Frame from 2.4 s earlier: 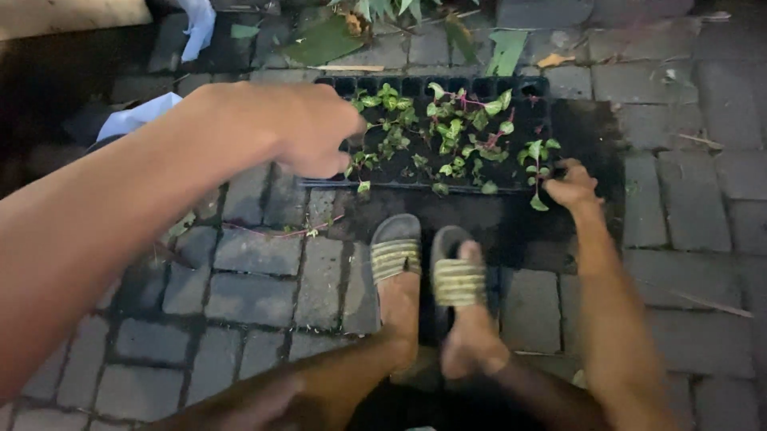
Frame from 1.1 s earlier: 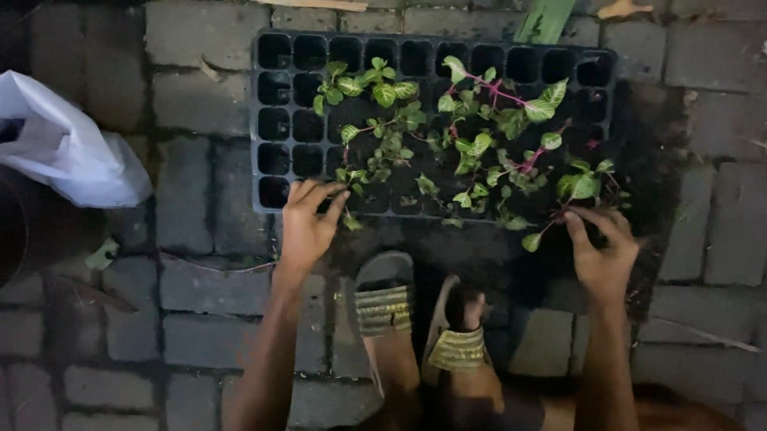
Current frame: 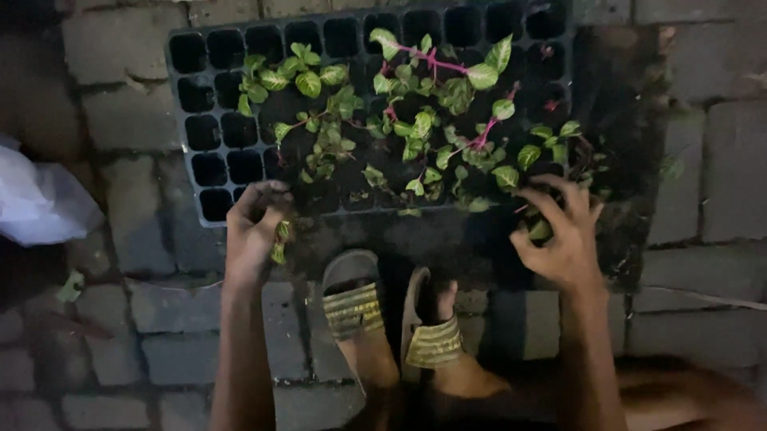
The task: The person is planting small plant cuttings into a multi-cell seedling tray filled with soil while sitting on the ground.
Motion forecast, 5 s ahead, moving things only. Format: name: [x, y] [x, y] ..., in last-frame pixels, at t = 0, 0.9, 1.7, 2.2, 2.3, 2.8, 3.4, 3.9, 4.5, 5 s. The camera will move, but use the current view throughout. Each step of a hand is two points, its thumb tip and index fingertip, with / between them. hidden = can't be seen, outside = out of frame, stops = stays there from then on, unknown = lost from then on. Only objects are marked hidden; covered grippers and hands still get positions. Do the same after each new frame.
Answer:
small thin cutting with pale leaves: [282, 239] [282, 230] [295, 233] [317, 222] [326, 224] [304, 220] [324, 219] [330, 225] [343, 226] [341, 233]
red-stemmed cutting with oval leaves: [536, 225] [516, 244] [541, 223] [512, 214] [507, 215] [527, 218] [464, 210] stops
left hand: [280, 193]/[284, 190] [310, 212]/[311, 203] [272, 191]/[291, 181] [342, 211]/[340, 197] [349, 213]/[348, 199] [317, 196]/[328, 191] [343, 202]/[345, 191] [348, 211]/[355, 203] [360, 213]/[368, 202] [355, 221]/[364, 210]
right hand: [518, 219]/[511, 195] [526, 216]/[523, 211] [541, 207]/[542, 198] [487, 206]/[497, 176] [486, 201]/[487, 184] [550, 188]/[539, 188] [434, 223]/[448, 193] [436, 223]/[441, 194] [436, 218]/[443, 203] [438, 214]/[443, 200]

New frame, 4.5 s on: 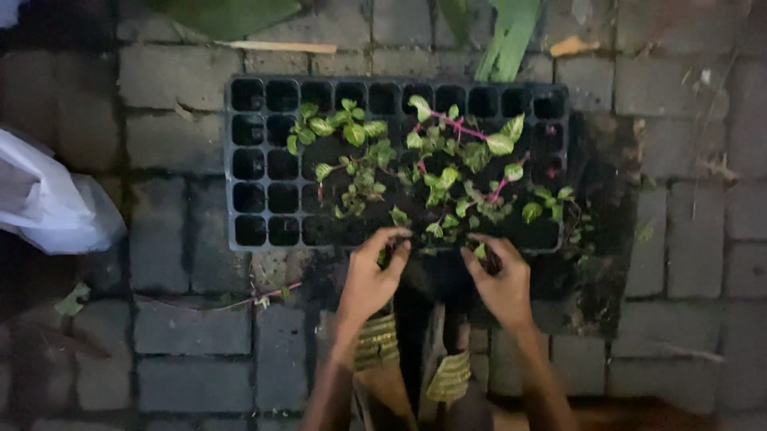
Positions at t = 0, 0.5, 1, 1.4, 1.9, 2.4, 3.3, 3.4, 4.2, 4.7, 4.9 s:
olive striped slide sandal: [378, 342] [378, 342] [378, 342] [378, 342] [378, 342] [378, 342] [351, 346] [349, 347] outside [172, 418] [172, 418]
olive striped slide sandal: [447, 374] [447, 374] [447, 374] [447, 374] [447, 374] [447, 374] [447, 374] [429, 399] [378, 357] [220, 389] outside
small thin cutting with pale leaves: [385, 255] [382, 261] [371, 259] [382, 261] [394, 263] [415, 247] hidden hidden hidden hidden hidden
red-stemmed cutting with oval leaves: [483, 254] [487, 252] [495, 254] [508, 246] [524, 260] [470, 236] [609, 264] [609, 264] hidden hidden hidden
left hand: [403, 245]/[411, 235] [398, 252]/[406, 242] [389, 243]/[396, 234] [416, 240]/[414, 224] [387, 239]/[393, 232] [411, 229]/[415, 225] [384, 291]/[370, 262] [326, 319]/[312, 301] outside [147, 415]/[126, 394] [275, 340]/[273, 282]
right hand: [464, 254]/[470, 240] [467, 250]/[472, 238] [477, 246]/[483, 235] [494, 238]/[490, 245] [523, 238]/[530, 250] [453, 231]/[455, 221] [458, 318]/[465, 279] [403, 391]/[394, 324] [323, 348]/[318, 284] [192, 428]/[163, 354] [272, 426]/[256, 381]

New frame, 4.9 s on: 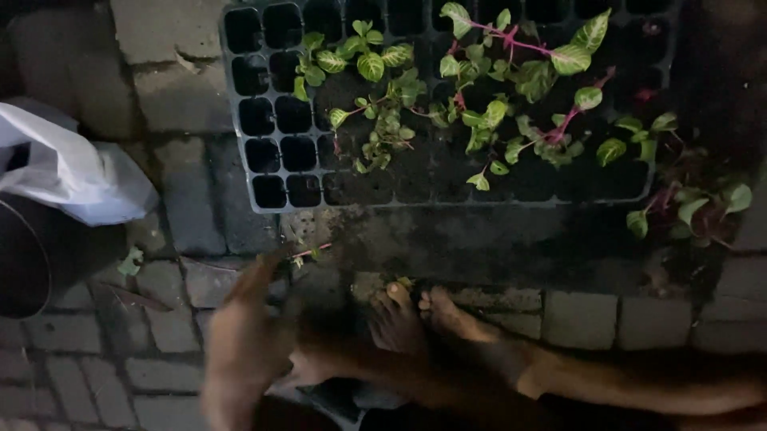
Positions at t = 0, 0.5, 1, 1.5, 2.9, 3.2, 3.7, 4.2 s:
olive striped slide sandal: [330, 401] [312, 396] [294, 390] stops
left hand: [291, 310]/[285, 248] [374, 276]/[365, 238] [350, 198]/[341, 176] [324, 159]/[315, 147] [353, 172]/[355, 162] [414, 202]/[417, 190] [459, 218]/[465, 191] [361, 175]/[356, 167]
right hand: [301, 384]/[286, 339] [432, 311]/[420, 298] [622, 173]/[657, 135] [656, 157]/[670, 142] [655, 155]/[657, 143] [708, 194]/[708, 166] [622, 198]/[642, 172] [555, 123]/[570, 123]

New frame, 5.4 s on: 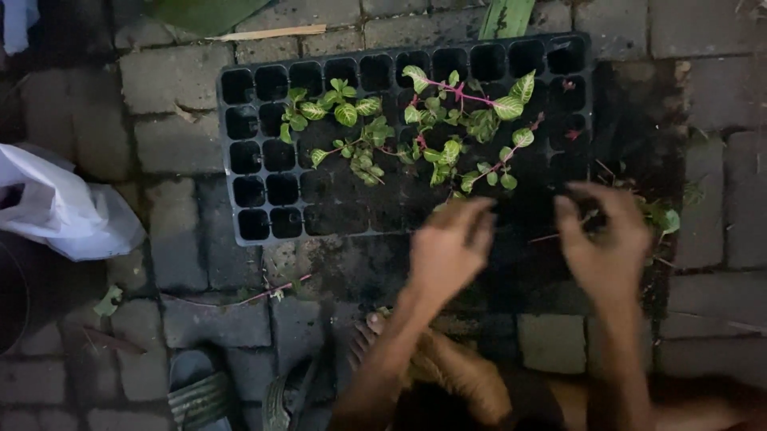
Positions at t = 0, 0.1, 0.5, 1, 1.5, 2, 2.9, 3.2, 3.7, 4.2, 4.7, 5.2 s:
pink-stemmed cutting with a round leaf: [509, 153] [509, 153] [525, 153] [657, 231] hidden hidden hidden hidden hidden hidden hidden hidden
left hand: [489, 225]/[491, 200] [452, 209]/[447, 189] [463, 187]/[466, 177] [553, 216]/[555, 193] [469, 209]/[466, 184] [367, 188]/[358, 174] [405, 192]/[391, 152] [398, 171]/[395, 162] [413, 153]/[405, 137] [314, 156]/[327, 160] [353, 157]/[339, 147] [265, 169]/[270, 165]
right hand: [565, 206]/[576, 186] [525, 193]/[538, 167] [512, 164]/[511, 155] [683, 213]/[680, 197] [585, 191]/[609, 169] [581, 136]/[591, 121] [549, 123]/[551, 123] [574, 127]/[559, 141] [462, 159]/[462, 131] [568, 143]/[565, 145] [511, 144]/[526, 120] [584, 145]/[582, 150]

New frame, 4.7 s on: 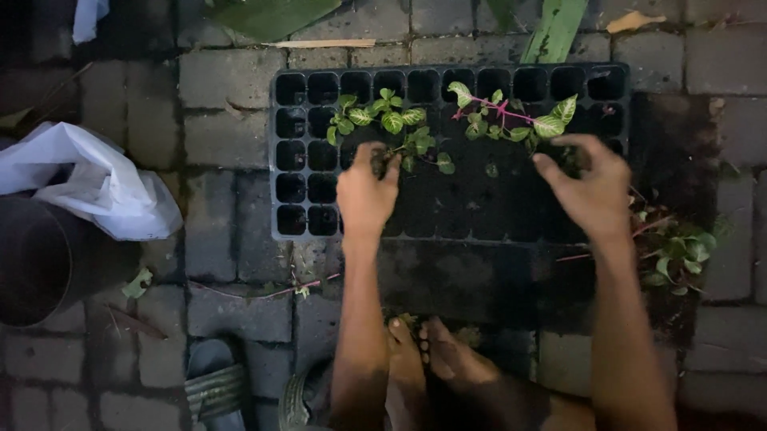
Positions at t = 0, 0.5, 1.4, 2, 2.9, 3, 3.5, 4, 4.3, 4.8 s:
green variegated leafy cutting: [391, 111] [391, 111] [391, 111] [391, 111] [391, 111] [391, 111] [391, 111] [391, 111] [365, 120] [422, 158]
left hand: [392, 162]/[379, 151] [311, 164]/[314, 162] [388, 168]/[371, 154] [558, 199]/[543, 187] [363, 126]/[346, 98] [352, 131]/[342, 107] [319, 126]/[321, 121] [370, 125]/[365, 117] [334, 133]/[334, 122] [428, 130]/[418, 112]
right hand: [543, 161]/[559, 140] [613, 168]/[610, 173] [414, 156]/[415, 146] [682, 194]/[687, 180] [611, 115]/[621, 101] [612, 115]/[623, 104] [652, 129]/[659, 108] [575, 117]/[582, 109] [632, 126]/[640, 111] [509, 120]/[518, 95]

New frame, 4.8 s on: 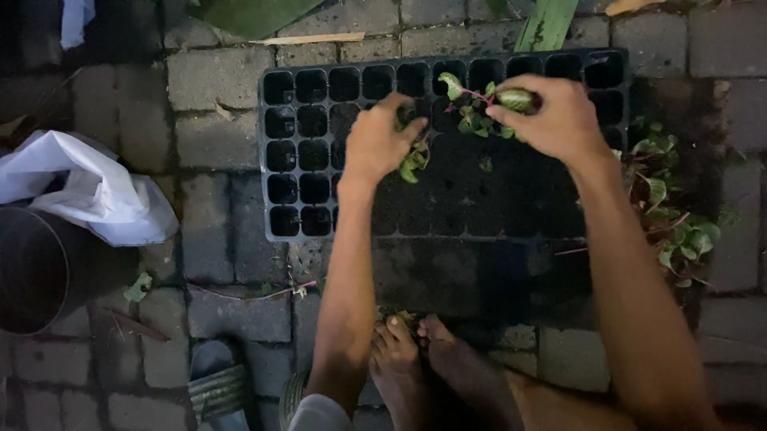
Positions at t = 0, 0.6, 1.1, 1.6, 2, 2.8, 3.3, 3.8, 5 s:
large pink-stemmed cutting with veined leaves: [489, 102] [693, 109] [655, 160] [655, 160] [655, 160] [667, 155] [665, 185] stops
green variegated leafy cutting: [412, 153] [452, 133] [461, 144] [470, 155] [585, 209] hidden hidden hidden hidden
left hand: [415, 125]/[405, 107] [463, 103]/[432, 114] [527, 100]/[503, 104] [505, 115]/[487, 108] [624, 168]/[600, 167] [503, 164]/[524, 140] [566, 179]/[582, 157] [548, 178]/[565, 160] [276, 133]/[257, 136]
right hand: [496, 112]/[505, 86] [723, 95]/[698, 101] [662, 169]/[686, 162] [604, 248]/[697, 200] [602, 251]/[676, 206] [660, 163]/[676, 147] [569, 257]/[579, 251] [570, 254]/[575, 255] [613, 110]/[644, 101]

